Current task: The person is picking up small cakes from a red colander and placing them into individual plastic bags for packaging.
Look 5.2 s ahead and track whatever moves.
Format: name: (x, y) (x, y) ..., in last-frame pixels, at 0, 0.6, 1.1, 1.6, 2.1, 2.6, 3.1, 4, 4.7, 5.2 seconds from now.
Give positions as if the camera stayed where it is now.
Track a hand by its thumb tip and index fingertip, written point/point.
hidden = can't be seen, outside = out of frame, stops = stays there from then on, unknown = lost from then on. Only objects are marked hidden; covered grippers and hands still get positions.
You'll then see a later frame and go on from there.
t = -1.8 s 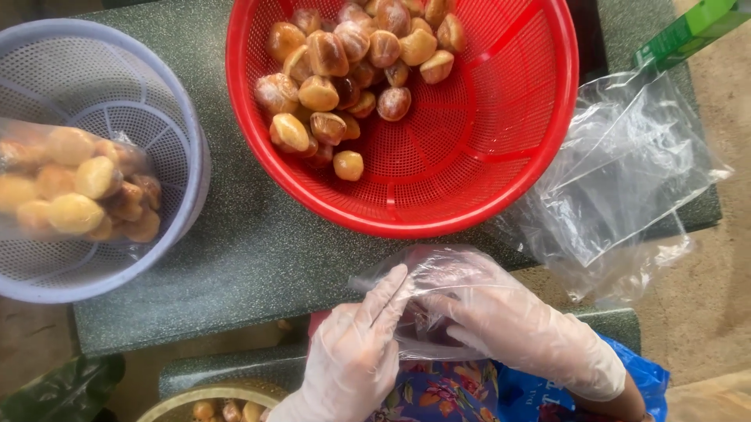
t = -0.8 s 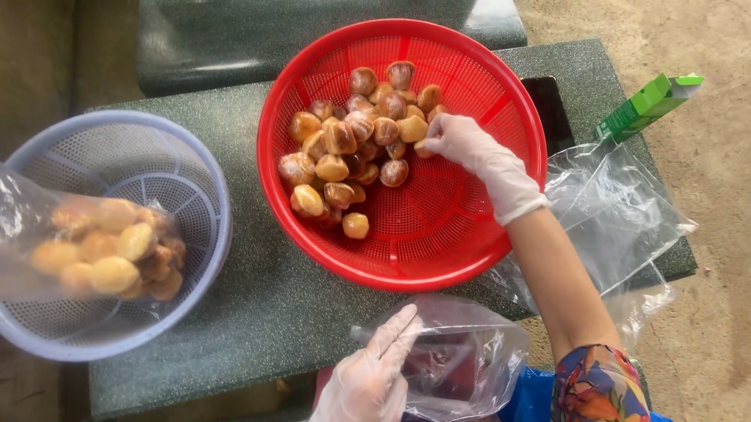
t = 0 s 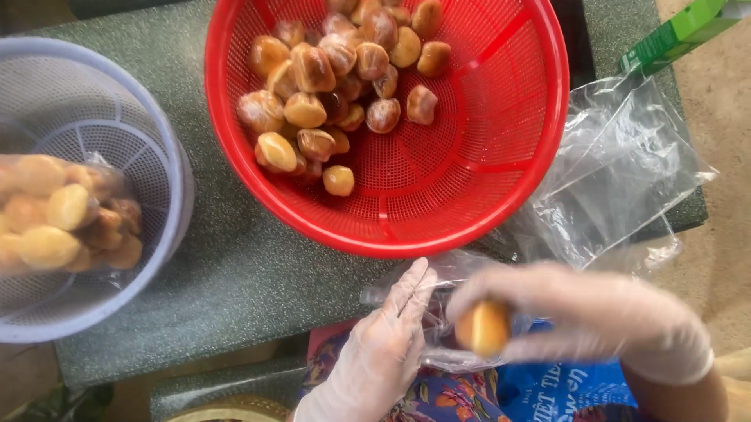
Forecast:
clear plastic bag: (440, 307) (430, 303) (434, 297) (438, 296) (441, 298) (463, 306) (472, 304) (444, 292) (442, 289) (449, 288)
golden cake with pale stripe: (483, 327) (399, 282) (390, 277) (389, 272) (386, 265) stops
sugar-dusted brown cake: (421, 104) (421, 104) (421, 104) (421, 104) (421, 104) (421, 104) (421, 110) (441, 302) (430, 267) (437, 264)
left hand: (412, 321)/(431, 274) (401, 329)/(428, 284) (401, 327)/(426, 279) (394, 330)/(420, 273) (387, 320)/(417, 273) (418, 316)/(423, 278) (428, 330)/(421, 291) (423, 341)/(440, 332) (431, 349)/(446, 340) (416, 329)/(441, 314)
right hand: (488, 359)/(454, 328) (401, 286)/(397, 295) (409, 258)/(412, 263) (401, 262)/(412, 276) (415, 275)/(416, 283) (464, 213)/(439, 195) (409, 137)/(428, 80) (451, 327)/(430, 289) (433, 251)/(426, 259) (425, 237)/(409, 262)

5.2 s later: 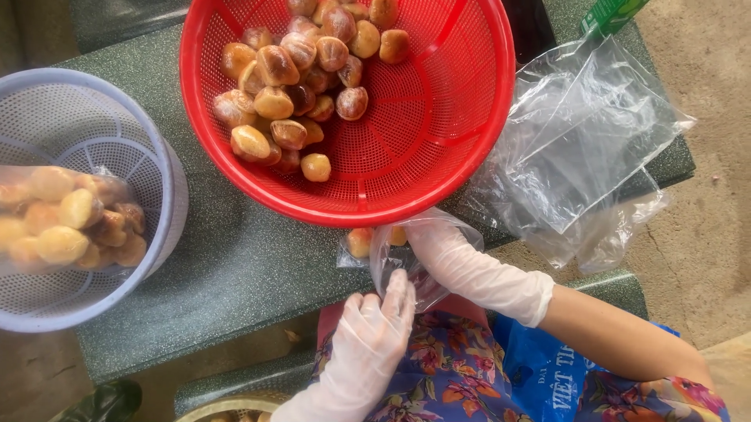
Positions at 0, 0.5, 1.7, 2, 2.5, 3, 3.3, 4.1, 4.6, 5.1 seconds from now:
small golden-brown cake: (394, 46) (394, 46) (394, 46) (394, 46) (387, 59) (385, 180) (400, 258) (366, 262) stops
left hand: (381, 298)/(405, 281) (371, 299)/(388, 296) (374, 301)/(389, 293) (381, 298)/(392, 290) (374, 308)/(389, 284) (377, 301)/(390, 284) (376, 289)/(392, 284) (395, 315)/(400, 315) (373, 306)/(388, 299) (392, 319)/(390, 298)
right hand: (387, 214)/(378, 240) (396, 244)/(401, 233) (420, 245)/(415, 245) (420, 157)/(401, 156) (377, 36)/(376, 42) (378, 179)/(374, 173) (400, 267)/(392, 264) (354, 234)/(352, 242) (373, 276)/(382, 259) (380, 128)/(358, 108)

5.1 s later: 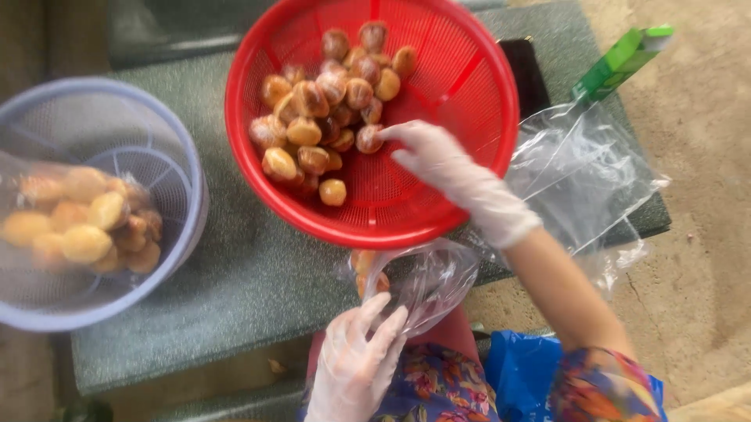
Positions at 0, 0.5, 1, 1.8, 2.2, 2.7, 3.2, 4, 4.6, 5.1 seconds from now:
clear plastic bag: (417, 284) (413, 284) (409, 285) (414, 296) (407, 289) (410, 297) (401, 283) (406, 301) (403, 298) (404, 290)
round reddish-brown glazed cake: (370, 140) (362, 142) (362, 140) (421, 285) (397, 270) stops
left hand: (402, 332)/(402, 310) (393, 336)/(400, 316) (387, 332)/(392, 317) (402, 350)/(411, 338) (401, 349)/(407, 339) (407, 334)/(414, 319) (383, 273)/(387, 258) (367, 103)/(374, 95) (364, 108)/(379, 101) (438, 336)/(463, 333)
right hand: (398, 157)/(380, 138) (372, 160)/(359, 130) (375, 150)/(357, 135) (418, 304)/(406, 275) (398, 272)/(398, 261) (452, 312)/(424, 292) (453, 296)/(435, 295) (468, 321)/(451, 299) (441, 300)/(455, 267) (441, 312)/(457, 273)

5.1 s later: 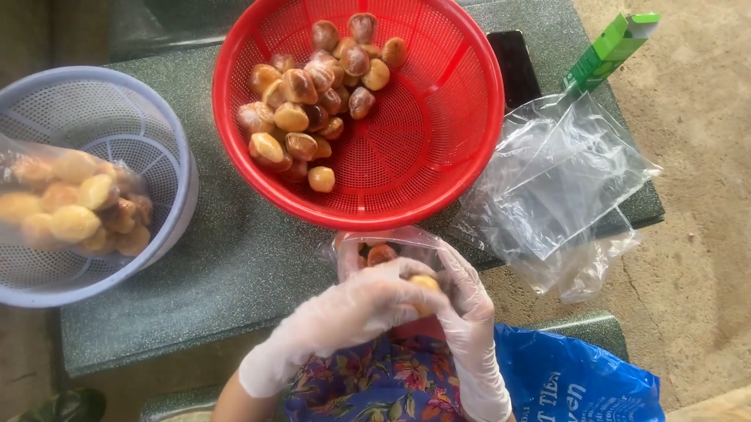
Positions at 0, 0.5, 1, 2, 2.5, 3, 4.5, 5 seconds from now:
clear plastic bag: (390, 267) (391, 270) (394, 267) (427, 256) (394, 255) (399, 265) (392, 266) (393, 271)
small pale golden cake: (422, 290) (410, 244) hidden hidden hidden (401, 240) stops
left hand: (422, 309)/(445, 305) (419, 232)/(413, 246) (410, 237)/(401, 239) outside unknown
right hand: (427, 290)/(443, 251) (431, 288)/(435, 250) (438, 285)/(441, 250) (406, 281)/(392, 253) (422, 309)/(427, 310) (421, 316)/(421, 311) (415, 307)/(417, 287) (425, 283)/(428, 258)

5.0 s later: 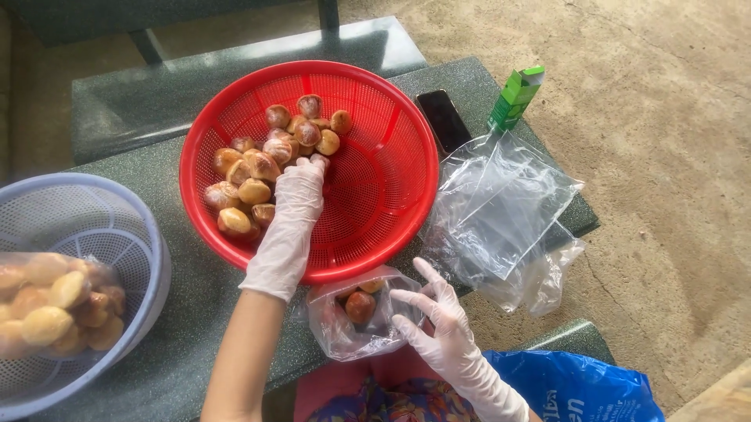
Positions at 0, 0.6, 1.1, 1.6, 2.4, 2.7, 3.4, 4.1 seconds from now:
clear plastic bag: (364, 314) (354, 321) (354, 321) (353, 314) (348, 317) (351, 317) (358, 317) (370, 320)
small toasted yellow cake: hidden (370, 341) (382, 324) (376, 294) (371, 307) (377, 303) (389, 296) (382, 299)
left hand: (318, 174)/(321, 164) (381, 363)/(383, 317) (380, 339)/(390, 317) (388, 271)/(365, 282) (375, 305)/(354, 304) (362, 274)/(355, 284) (364, 302)/(373, 286) (389, 390)/(380, 323)
right hand: (396, 320)/(395, 296) (400, 322)/(394, 287) (408, 325)/(394, 290) (410, 309)/(395, 280) (403, 314)/(384, 286) (403, 318)/(384, 289) (402, 312)/(382, 285) (330, 163)/(321, 158)

